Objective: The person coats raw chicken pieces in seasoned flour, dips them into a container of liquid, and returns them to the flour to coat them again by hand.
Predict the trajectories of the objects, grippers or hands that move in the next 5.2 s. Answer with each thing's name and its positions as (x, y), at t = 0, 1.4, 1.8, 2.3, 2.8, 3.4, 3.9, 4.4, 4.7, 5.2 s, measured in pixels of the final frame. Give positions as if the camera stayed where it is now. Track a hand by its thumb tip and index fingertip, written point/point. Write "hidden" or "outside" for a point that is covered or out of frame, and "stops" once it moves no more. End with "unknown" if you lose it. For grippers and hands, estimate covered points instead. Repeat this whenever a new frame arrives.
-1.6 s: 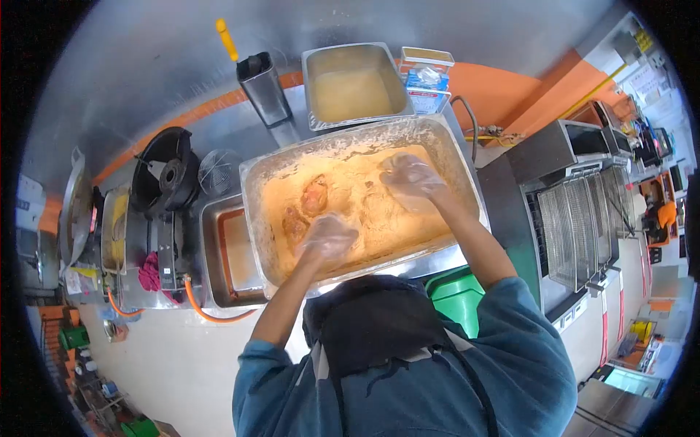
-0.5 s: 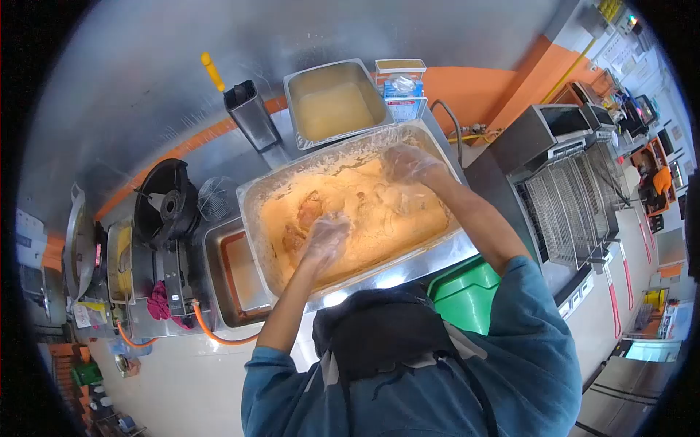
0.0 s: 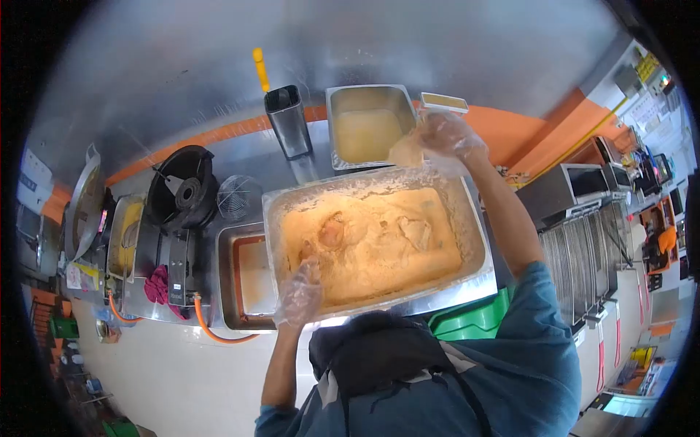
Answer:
tapered chicken piece: (407, 151) (365, 143) (369, 142) (360, 154) (346, 276) stops
raw chicken piece: hidden hidden (374, 231) hidden hidden (426, 251) (408, 226) (414, 214) (413, 168) (358, 150)
left hand: (315, 285)/(312, 272) (307, 276)/(304, 261) (305, 278)/(302, 260) (303, 273)/(300, 261) (363, 231)/(368, 228) (409, 252)/(410, 240) (405, 232)/(398, 215) (381, 243)/(371, 229) (323, 257)/(315, 245) (304, 272)/(296, 254)
right hand: (429, 135)/(426, 130) (367, 136)/(370, 127) (374, 131)/(375, 122) (376, 151)/(381, 139) (385, 260)/(391, 256) (454, 249)/(457, 250) (418, 240)/(422, 239) (414, 208)/(413, 202) (423, 165)/(428, 152) (375, 145)/(374, 139)

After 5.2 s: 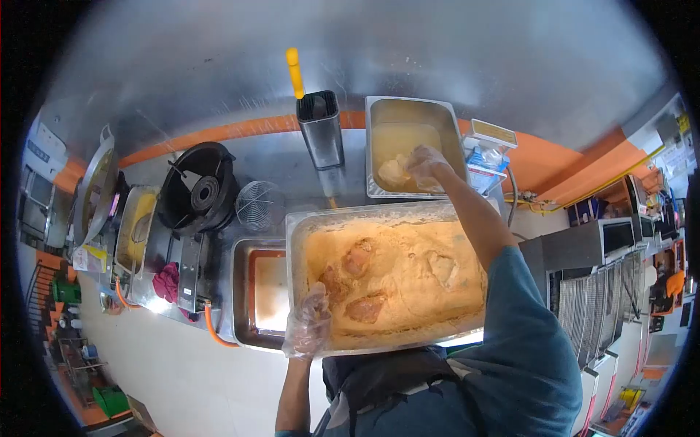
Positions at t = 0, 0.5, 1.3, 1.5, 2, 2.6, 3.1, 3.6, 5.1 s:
raw chicken piece: (395, 170) (402, 177) (410, 164) (413, 167) (407, 277) (400, 286) stops
triangular chicken piece: (443, 268) (443, 268) (443, 268) (443, 268) (443, 268) (443, 268) (466, 265) (471, 268) (480, 258)
left hand: (326, 313)/(320, 292) (325, 312)/(321, 294) (325, 313)/(320, 298) (324, 313)/(321, 299) (328, 312)/(330, 300) (467, 287)/(462, 294) (465, 273)/(467, 266) (463, 277)/(462, 264) (323, 314)/(322, 300)
right hand: (413, 169)/(413, 161) (413, 171)/(416, 165) (416, 152)/(424, 148) (420, 159)/(428, 154) (421, 272)/(428, 261) (484, 284)/(487, 274) (515, 277)/(512, 270) (482, 269)/(481, 266) (482, 239)/(484, 235)

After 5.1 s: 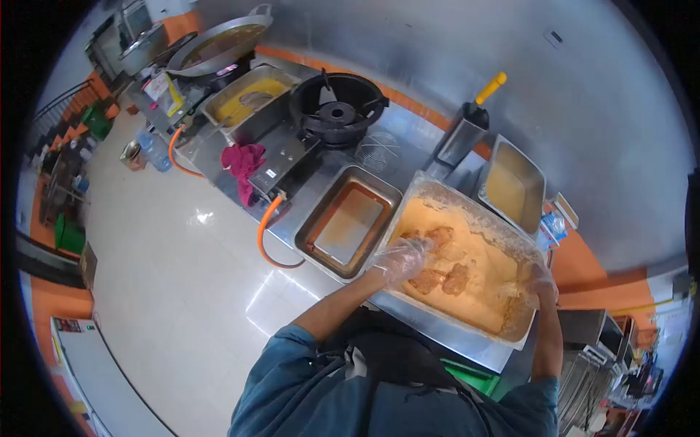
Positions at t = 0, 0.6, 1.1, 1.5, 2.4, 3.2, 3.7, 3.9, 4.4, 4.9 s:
triangular chicken piece: (521, 290) (509, 196) (491, 200) (495, 199) (507, 193) (448, 254) (448, 254) (448, 254) hidden hidden
left hand: (413, 256)/(418, 245) (419, 255)/(420, 245) (413, 257)/(412, 244) (419, 252)/(420, 241) (427, 249)/(425, 235) (423, 220)/(422, 215) (423, 217)/(416, 223) (430, 217)/(423, 224) (421, 228)/(418, 225) (425, 224)/(418, 227)
right hand: (531, 274)/(533, 272) (520, 193)/(525, 194) (505, 204)/(507, 203) (508, 198)/(511, 198) (525, 189)/(526, 188) (476, 252)/(481, 242) (496, 248)/(491, 242) (485, 228)/(477, 228) (486, 251)/(477, 246) (475, 263)/(476, 250)

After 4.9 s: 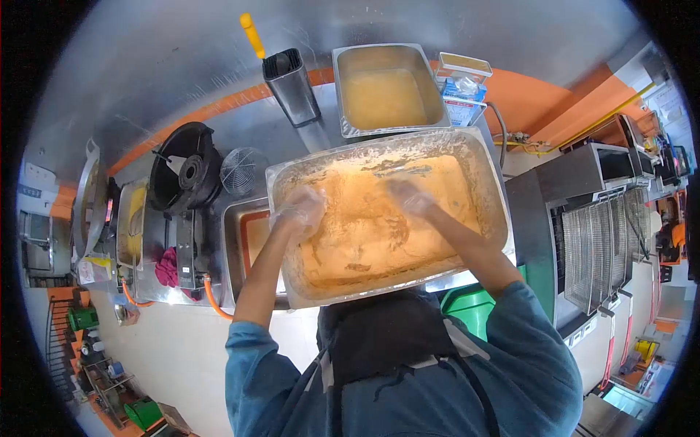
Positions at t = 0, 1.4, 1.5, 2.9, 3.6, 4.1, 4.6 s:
left hand: (319, 204)/(317, 209) (329, 223)/(336, 234) (319, 219)/(329, 227) (327, 196)/(323, 207) (334, 233)/(332, 240) (334, 209)/(339, 212) (334, 197)/(334, 212)
right hand: (395, 201)/(387, 187) (363, 232)/(364, 221) (363, 224)/(357, 212) (370, 189)/(362, 184) (380, 220)/(379, 219) (377, 203)/(370, 195) (368, 192)/(360, 180)

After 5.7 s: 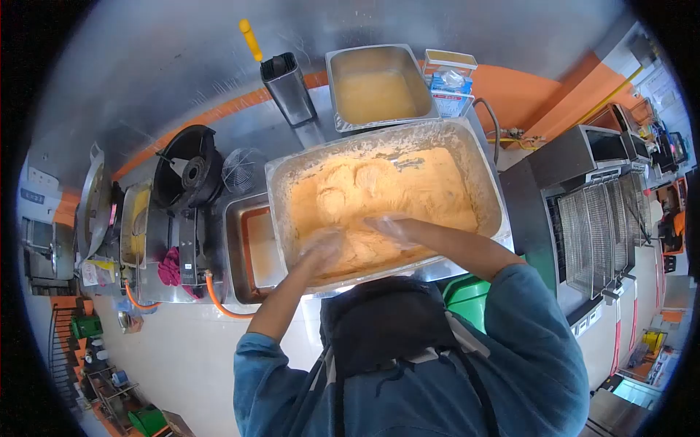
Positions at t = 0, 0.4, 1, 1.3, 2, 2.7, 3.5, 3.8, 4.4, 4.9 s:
left hand: (340, 229)/(343, 231) (328, 218)/(331, 217) (352, 251)/(354, 253) (348, 239)/(351, 241) (319, 183)/(322, 196) (336, 179)/(332, 192) (345, 202)/(353, 211) (339, 226)/(343, 235) (331, 196)/(336, 198) (325, 186)/(315, 188)
right hand: (373, 220)/(363, 221) (382, 205)/(375, 195) (412, 239)/(413, 238) (381, 249)/(380, 245) (371, 158)/(360, 161) (363, 166)/(356, 172) (367, 197)/(365, 200) (399, 212)/(394, 210) (385, 177)/(372, 170) (387, 163)/(389, 161)

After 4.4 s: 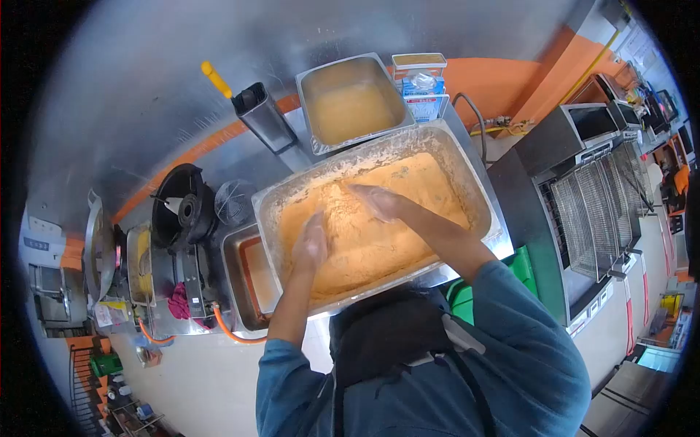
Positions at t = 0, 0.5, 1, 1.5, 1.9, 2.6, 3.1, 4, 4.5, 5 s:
left hand: (318, 219)/(324, 219) (311, 210)/(303, 213) (306, 212)/(309, 216) (318, 236)/(319, 237) (318, 236)/(322, 235) (332, 268)/(333, 270) (322, 247)/(323, 248) (315, 209)/(307, 213) (325, 209)/(325, 217) (333, 219)/(339, 220)
right hand: (367, 194)/(354, 188) (368, 179)/(370, 175) (334, 200)/(334, 192) (382, 207)/(377, 204) (367, 215)/(363, 216) (410, 245)/(404, 240) (384, 224)/(381, 223) (357, 181)/(353, 180) (360, 197)/(355, 193) (360, 208)/(352, 206)

